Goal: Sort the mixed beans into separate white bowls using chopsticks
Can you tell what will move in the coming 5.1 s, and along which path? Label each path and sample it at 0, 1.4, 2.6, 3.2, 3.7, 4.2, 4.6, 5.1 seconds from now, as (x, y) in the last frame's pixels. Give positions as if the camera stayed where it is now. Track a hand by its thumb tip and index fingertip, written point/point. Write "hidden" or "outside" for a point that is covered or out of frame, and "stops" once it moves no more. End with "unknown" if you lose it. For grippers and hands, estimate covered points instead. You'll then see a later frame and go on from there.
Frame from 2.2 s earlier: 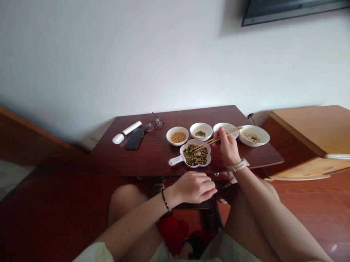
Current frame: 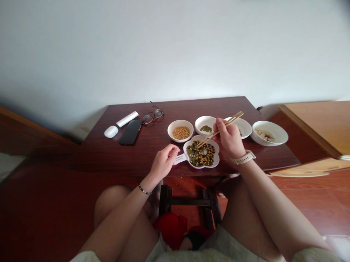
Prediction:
right hand: (218, 118)/(214, 132) (218, 119)/(216, 132) (229, 110)/(223, 126) (223, 116)/(220, 130) stops

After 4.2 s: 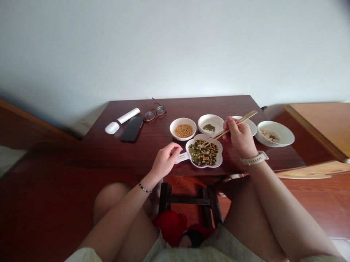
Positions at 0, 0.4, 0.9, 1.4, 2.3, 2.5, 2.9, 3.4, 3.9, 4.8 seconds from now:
pair of wooden chopsticks: (229, 129) (229, 129) (229, 129) (229, 129) (231, 128) (232, 128) (232, 128) (231, 124) (224, 119) (230, 136)
yellow soybean: hidden hidden hidden hidden hidden hidden hidden (195, 138) (190, 127) hidden
right hand: (228, 116)/(224, 130) (227, 116)/(224, 130) (228, 116)/(224, 130) (228, 116)/(224, 130) (230, 116)/(226, 130) (230, 116)/(226, 130) (230, 115)/(226, 130) (241, 108)/(234, 123) (232, 105)/(223, 118) (231, 127)/(224, 137)

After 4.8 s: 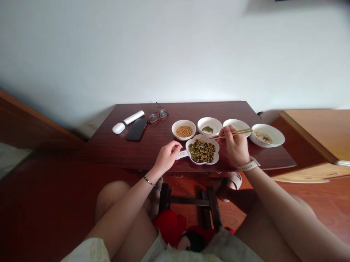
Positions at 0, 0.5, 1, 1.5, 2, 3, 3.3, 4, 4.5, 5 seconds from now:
pair of wooden chopsticks: (225, 135) (227, 133) (223, 134) (224, 134) (225, 133) (226, 133) (226, 133) (227, 133) (226, 129) (218, 124)
yellow soybean: hidden hidden hidden hidden hidden hidden hidden hidden (196, 133) (190, 128)
right hand: (226, 127)/(220, 136) (227, 124)/(222, 133) (223, 125)/(218, 134) (223, 125)/(219, 134) (224, 124)/(219, 133) (225, 125)/(219, 134) (226, 125)/(220, 134) (228, 125)/(222, 134) (231, 117)/(226, 126) (225, 113)/(219, 122)

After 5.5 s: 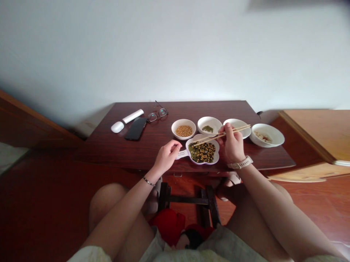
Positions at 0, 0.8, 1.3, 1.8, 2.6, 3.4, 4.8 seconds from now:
pair of wooden chopsticks: (221, 135) (223, 141) (221, 142) (223, 140) (223, 141) (221, 142) (227, 142)
right hand: (228, 124)/(220, 134) (230, 130)/(223, 140) (226, 132)/(220, 141) (229, 131)/(221, 140) (229, 132)/(223, 141) (227, 132)/(222, 142) (232, 132)/(226, 142)

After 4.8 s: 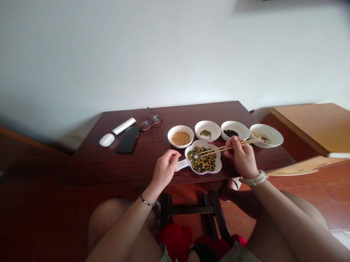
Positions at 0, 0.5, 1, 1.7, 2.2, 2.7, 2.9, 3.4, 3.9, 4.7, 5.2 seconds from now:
pair of wooden chopsticks: (229, 148) (227, 146) (229, 146) (229, 146) (229, 145) (222, 145) (222, 145) (222, 144) (222, 144) (228, 137) (222, 130)
yellow soybean: hidden hidden hidden hidden hidden hidden hidden hidden hidden (195, 141) (191, 134)
right hand: (234, 137)/(227, 147) (231, 136)/(225, 146) (233, 137)/(227, 146) (234, 137)/(228, 146) (234, 135)/(227, 144) (223, 136)/(218, 146) (223, 137)/(218, 146) (223, 136)/(219, 146) (222, 136)/(218, 146) (235, 125)/(231, 136) (226, 119)/(219, 130)

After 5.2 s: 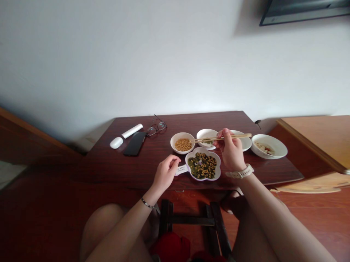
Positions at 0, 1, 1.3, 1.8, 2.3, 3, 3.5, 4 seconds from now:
pair of wooden chopsticks: (222, 138) (221, 143) (216, 149) (213, 150) (212, 149) (222, 144) (222, 138) (219, 135)
yellow soybean: hidden hidden hidden hidden hidden (196, 154) (196, 143) (190, 139)
right hand: (225, 128)/(219, 138) (227, 130)/(219, 142) (217, 136)/(212, 149) (211, 139)/(209, 152) (210, 138)/(209, 150) (226, 131)/(226, 140) (229, 125)/(228, 134) (226, 123)/(220, 134)

